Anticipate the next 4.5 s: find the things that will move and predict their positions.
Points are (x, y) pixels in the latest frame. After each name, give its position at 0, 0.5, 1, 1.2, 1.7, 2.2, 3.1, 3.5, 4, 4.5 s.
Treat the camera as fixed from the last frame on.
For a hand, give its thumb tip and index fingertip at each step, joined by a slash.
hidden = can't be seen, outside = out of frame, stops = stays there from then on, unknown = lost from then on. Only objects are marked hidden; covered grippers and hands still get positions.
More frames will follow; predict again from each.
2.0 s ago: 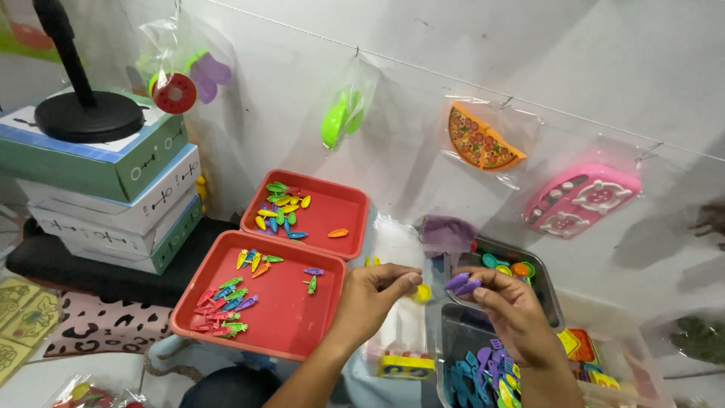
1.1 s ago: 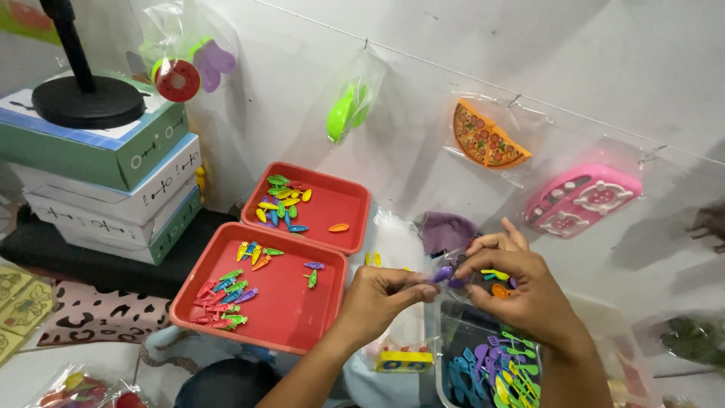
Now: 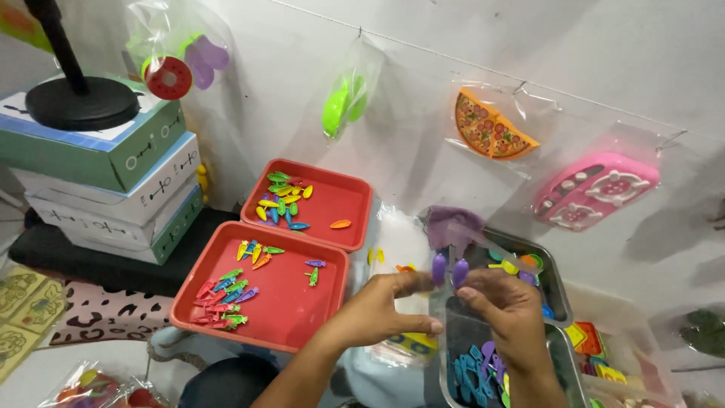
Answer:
clear plastic bag: (436, 295) (459, 301) (484, 311) (489, 310) (483, 291) (467, 286) (474, 287) (478, 284) (479, 285) (482, 287)
yellow toy stove: (410, 342) (431, 334) (451, 344) (438, 330) (442, 343) (439, 347) (443, 343) (440, 344) (443, 345) (442, 331)
pair of small purple toy vegetables: (450, 270) (459, 294) (473, 313) (482, 308) (459, 303) (446, 291) (450, 298) (446, 310) (437, 319) (448, 307)
left hand: (435, 327)/(438, 285) (445, 322)/(449, 318) (461, 343)/(463, 339) (454, 339)/(456, 333) (456, 339)/(460, 334) (448, 333)/(457, 323) (441, 345)/(455, 329) (438, 345)/(446, 335) (440, 340)/(448, 330) (435, 336)/(448, 319)
right hand: (464, 297)/(465, 280) (481, 305)/(484, 287) (492, 304)/(490, 293) (505, 305)/(507, 294) (473, 309)/(470, 292) (470, 305)/(467, 281) (472, 302)/(468, 291) (465, 311)/(460, 298) (459, 320)/(453, 310) (470, 307)/(468, 292)

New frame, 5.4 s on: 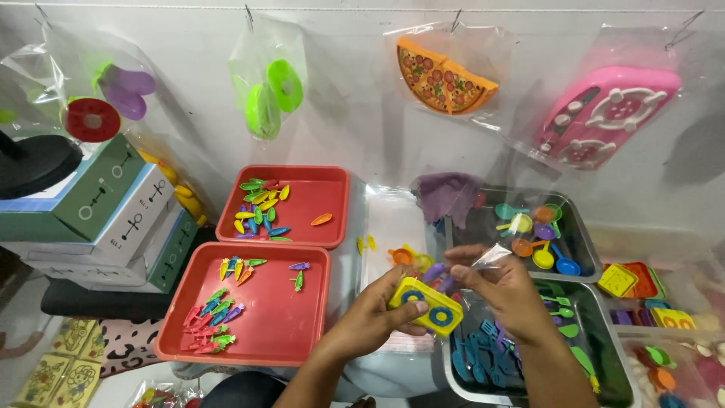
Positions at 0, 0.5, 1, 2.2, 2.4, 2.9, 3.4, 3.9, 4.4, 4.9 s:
clear plastic bag: (473, 258) (480, 255) (474, 247) (469, 244) (457, 244) (436, 245) (431, 260) (388, 283) stops
yellow toy stove: (426, 306) (430, 307) (434, 309) (429, 301) (423, 292) (417, 283) (421, 278) (389, 322) (378, 329) (378, 329)
pair of small purple toy vegetables: (439, 277) (442, 276) (443, 279) (432, 297) (420, 288) (413, 287) (405, 287) (380, 333) (370, 337) (370, 337)
left hand: (424, 306)/(428, 276) (426, 307)/(430, 280) (428, 309)/(433, 287) (433, 318)/(435, 292) (428, 310)/(429, 282) (423, 312)/(424, 267) (425, 305)/(425, 267) (367, 257)/(378, 244) (374, 256)/(376, 239) (365, 248)/(369, 232)
right hand: (457, 276)/(449, 257) (450, 284)/(442, 271) (456, 280)/(447, 265) (442, 285)/(447, 265) (450, 287)/(443, 255) (444, 300)/(442, 246) (447, 284)/(443, 259) (406, 329)/(400, 267) (419, 242)/(420, 223) (377, 248)/(373, 230)

